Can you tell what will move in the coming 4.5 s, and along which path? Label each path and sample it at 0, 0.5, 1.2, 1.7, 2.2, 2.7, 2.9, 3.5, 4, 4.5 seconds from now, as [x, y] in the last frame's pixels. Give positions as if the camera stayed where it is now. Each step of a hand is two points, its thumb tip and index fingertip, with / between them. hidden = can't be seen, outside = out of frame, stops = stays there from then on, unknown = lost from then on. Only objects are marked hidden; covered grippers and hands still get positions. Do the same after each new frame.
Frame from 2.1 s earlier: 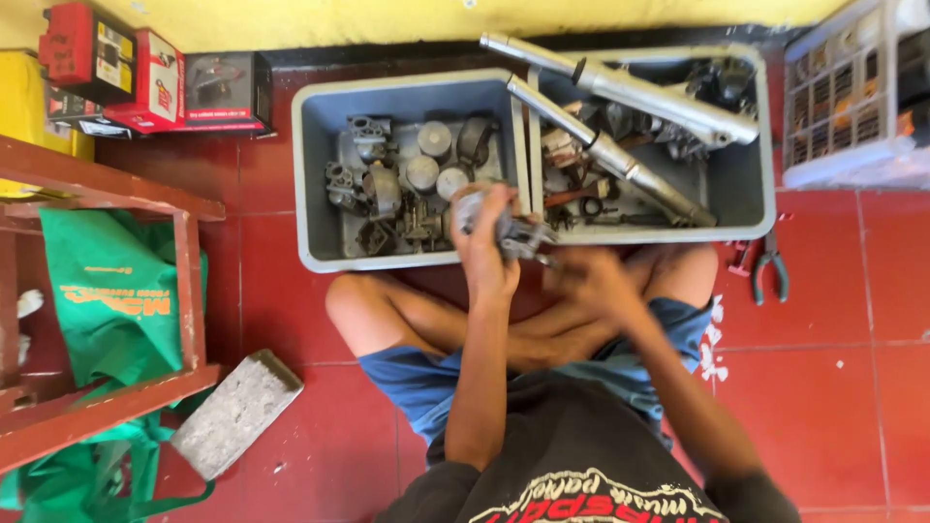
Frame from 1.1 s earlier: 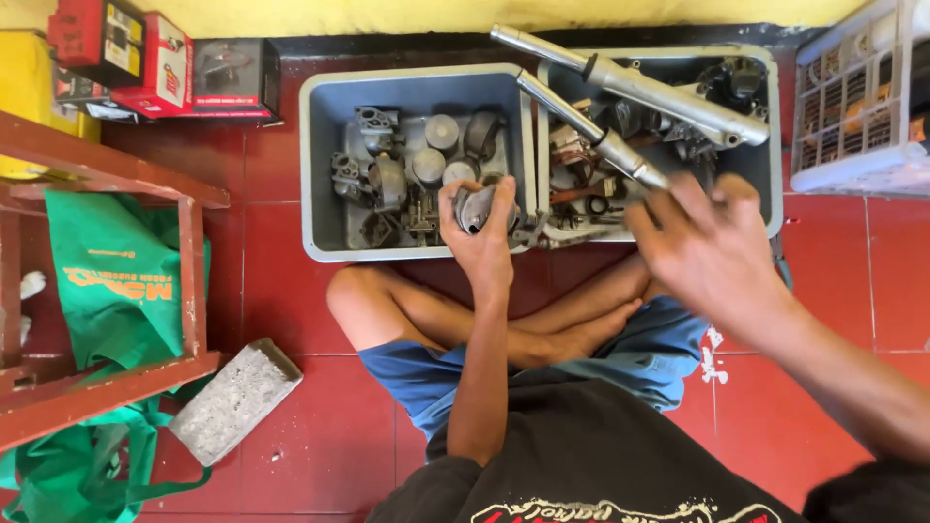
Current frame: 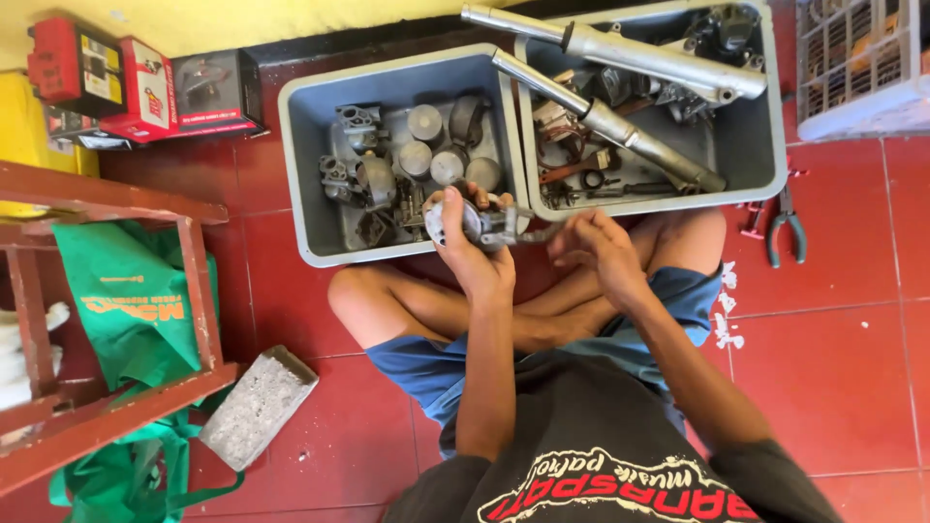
grey metal carburetor: [471, 224] [487, 219] [475, 211] [463, 195] [455, 186] [472, 175] [462, 156] [478, 168] [498, 182] [507, 216]
long offset ring wrench: [552, 232] [598, 151] [577, 137] [542, 179] [544, 276] [559, 141] [549, 239] [524, 164] [553, 210] [565, 268]
left hand: [446, 184]/[444, 195] [476, 190]/[468, 190] [462, 167]/[450, 178] [441, 152]/[432, 164] [428, 149]/[427, 167] [457, 138]/[452, 153] [441, 120]/[439, 134] [467, 128]/[457, 149] [480, 141]/[486, 146] [516, 176]/[516, 173]
right hand: [580, 221]/[570, 226] [722, 87]/[623, 116] [703, 76]/[558, 82] [603, 250]/[529, 240] [599, 207]/[565, 192] [666, 114]/[528, 132] [612, 144]/[558, 172] [528, 147]/[515, 145] [526, 206]/[538, 200] [552, 276]/[564, 283]

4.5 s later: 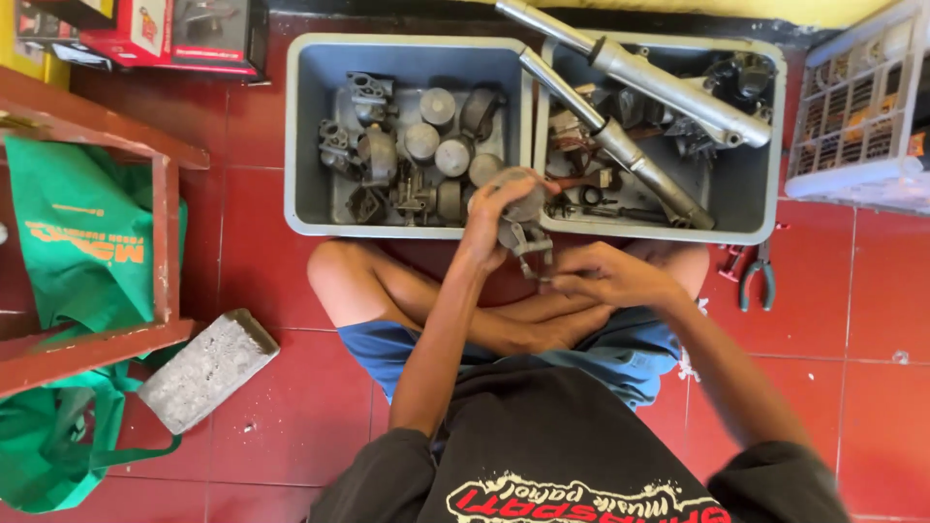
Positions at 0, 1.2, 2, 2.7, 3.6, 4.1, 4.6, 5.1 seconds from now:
grey metal carburetor: [520, 215] [475, 194] [479, 191] [464, 185] [471, 177] [485, 186] [485, 198] [533, 294]
long offset ring wrench: [570, 276] [591, 235] [568, 268] [576, 260] [570, 246] [550, 156] [655, 155] [541, 261]
left hand: [537, 176]/[537, 173] [472, 164]/[445, 176] [460, 174]/[449, 166] [449, 170]/[438, 166] [443, 153]/[436, 161] [468, 159]/[456, 168] [482, 170]/[466, 159] [519, 282]/[523, 263]
right hand: [556, 282]/[565, 291] [608, 258]/[613, 246] [573, 300]/[580, 281] [600, 306]/[591, 270] [586, 324]/[582, 310] [577, 165]/[565, 156] [660, 191]/[642, 180] [613, 243]/[573, 251]

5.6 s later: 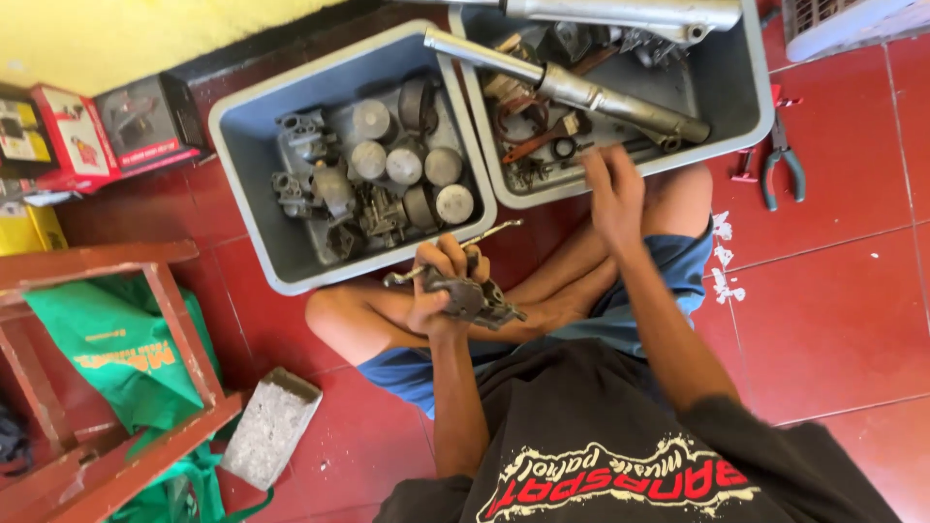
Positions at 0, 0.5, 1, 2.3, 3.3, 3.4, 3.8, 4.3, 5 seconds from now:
grey metal carburetor: [474, 299] [472, 297] [479, 273] [484, 298] [487, 301] [482, 297] [485, 286] [508, 293] [461, 258]
long offset ring wrench: [465, 247] [464, 247] [585, 215] [618, 201] [624, 221] [614, 215] [579, 266] [529, 321] [556, 253]
left hand: [445, 300]/[443, 280] [448, 281]/[457, 260] [452, 253]/[470, 249] [500, 282]/[461, 287] [497, 281]/[467, 282] [490, 279]/[462, 277] [478, 278]/[467, 257] [520, 273]/[510, 270] [438, 235]/[443, 239]
right hand: [587, 156]/[584, 166] [498, 248]/[487, 242] [586, 233]/[572, 238] [628, 186]/[601, 221] [607, 207]/[601, 257] [600, 199]/[601, 239] [691, 170]/[662, 220] [540, 343]/[555, 350] [588, 279]/[582, 258]

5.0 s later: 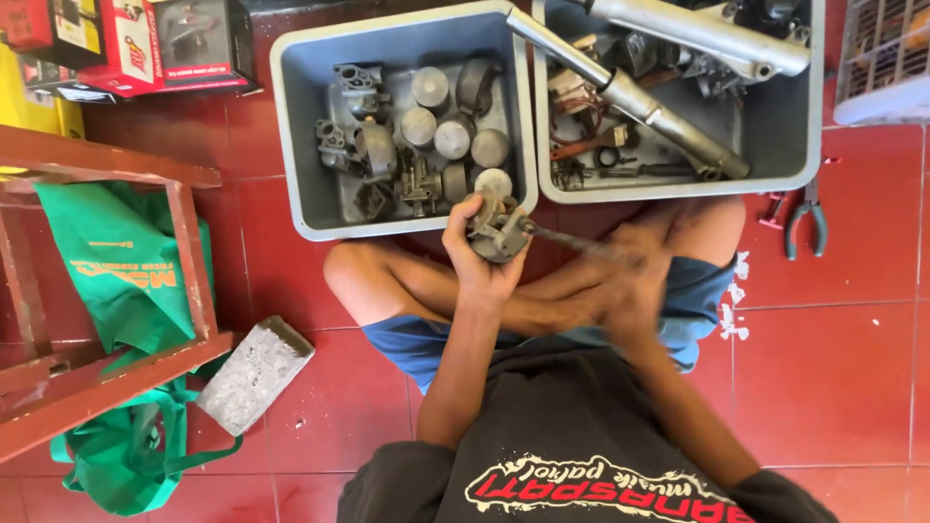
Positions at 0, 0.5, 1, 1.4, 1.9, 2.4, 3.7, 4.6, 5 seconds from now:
grey metal carburetor: [497, 230] [498, 222] [513, 242] [464, 228] [494, 247] [465, 226] [485, 256] [483, 249] [498, 280]
long offset ring wrench: [584, 245] [482, 290] [473, 293] [466, 295] [616, 191] hidden [612, 213] [572, 235] [618, 228]
left hand: [479, 203]/[482, 208] [499, 224]/[483, 202] [494, 214]/[493, 218] [440, 206]/[432, 214] [481, 214]/[471, 220] [458, 203]/[439, 204] [480, 234]/[461, 228] [463, 220]/[467, 222] [486, 251]/[478, 259]
right hand: [612, 276]/[608, 255] [475, 317]/[466, 300] [576, 201]/[550, 168] [549, 305]/[532, 306] [587, 234]/[575, 172] [584, 293]/[562, 298] [673, 169]/[608, 171] [605, 281]/[583, 229] [574, 249]/[582, 207]

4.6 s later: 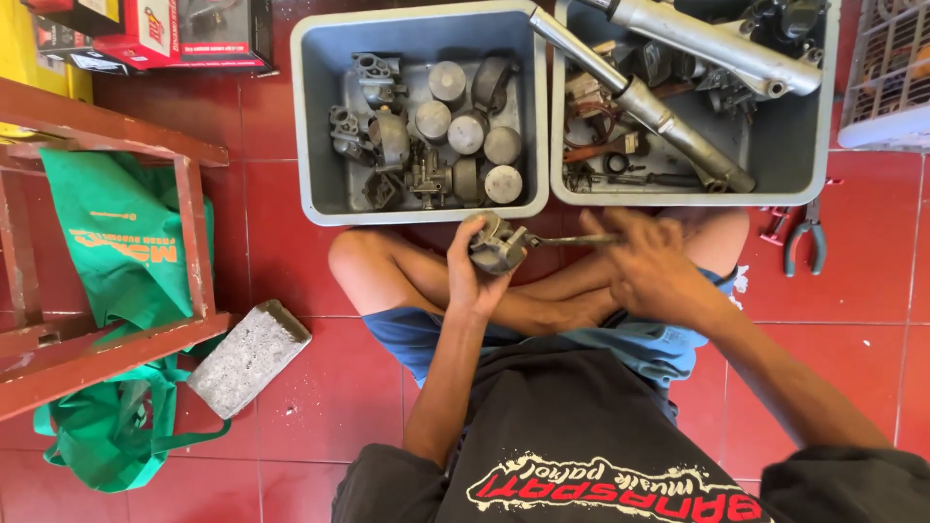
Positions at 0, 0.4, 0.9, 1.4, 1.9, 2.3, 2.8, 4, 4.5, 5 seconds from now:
grey metal carburetor: [497, 245] [512, 274] [487, 229] [513, 256] [474, 242] [478, 257] [472, 239] [486, 240] [493, 266] [490, 245]
long offset ring wrench: [584, 240] [636, 229] [539, 276] [635, 187] [537, 266] [584, 186] [516, 304] [559, 230] [604, 233] [569, 227]
left hand: [480, 215]/[483, 218] [503, 244]/[494, 253] [468, 199]/[457, 204] [510, 233]/[494, 233] [460, 215]/[449, 222] [472, 238]/[460, 241] [462, 216]/[447, 222] [476, 218]/[457, 222] [487, 239]/[469, 244] [477, 221]/[456, 222]
right hand: [614, 288]/[596, 234] [590, 248]/[602, 206] [533, 291]/[525, 272] [612, 225]/[610, 226] [527, 299]/[524, 290] [561, 249]/[549, 211] [534, 287]/[523, 287] [574, 244]/[558, 268] [643, 232]/[572, 227] [602, 252]/[562, 240]

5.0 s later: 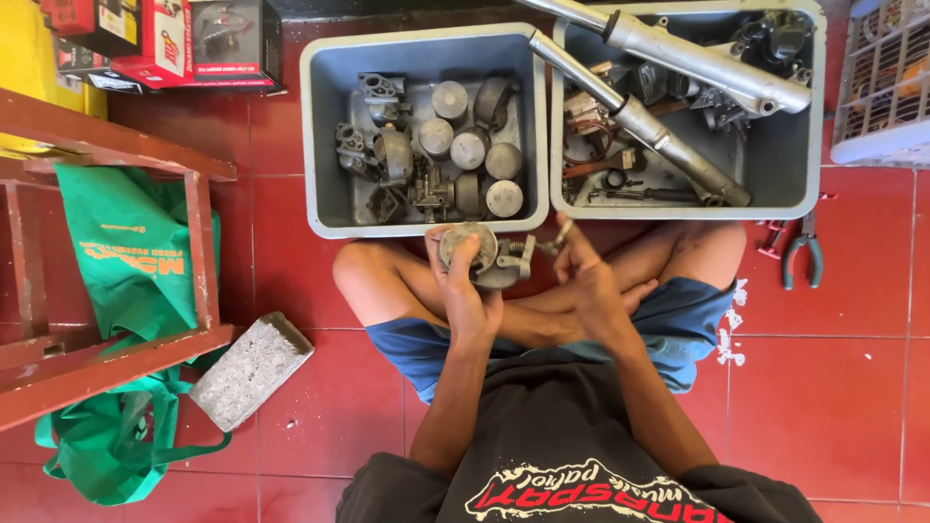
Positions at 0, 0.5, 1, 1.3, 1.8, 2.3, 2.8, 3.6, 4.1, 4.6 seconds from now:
grey metal carburetor: [484, 254] [492, 254] [492, 258] [498, 266] [483, 258] [494, 249] [472, 246] [472, 230] [483, 263] [487, 274]
long offset ring wrench: [561, 237] [597, 270] [577, 226] [604, 199] [578, 194] [605, 258] [552, 235] [529, 298] [550, 220] [603, 194]
left hand: [471, 230]/[451, 232] [481, 231]/[464, 238] [484, 233]/[467, 238] [487, 250]/[470, 251] [473, 237]/[452, 237] [483, 228]/[469, 238] [458, 222]/[448, 228] [461, 209]/[448, 217] [477, 238]/[448, 242] [475, 253]/[450, 262]
right hand: [592, 260]/[554, 251] [568, 270]/[567, 273] [591, 255]/[558, 240] [578, 242]/[584, 247] [586, 242]/[556, 226] [621, 259]/[572, 251] [563, 259]/[542, 224] [524, 268]/[517, 236] [544, 244]/[553, 221] [567, 246]/[575, 238]

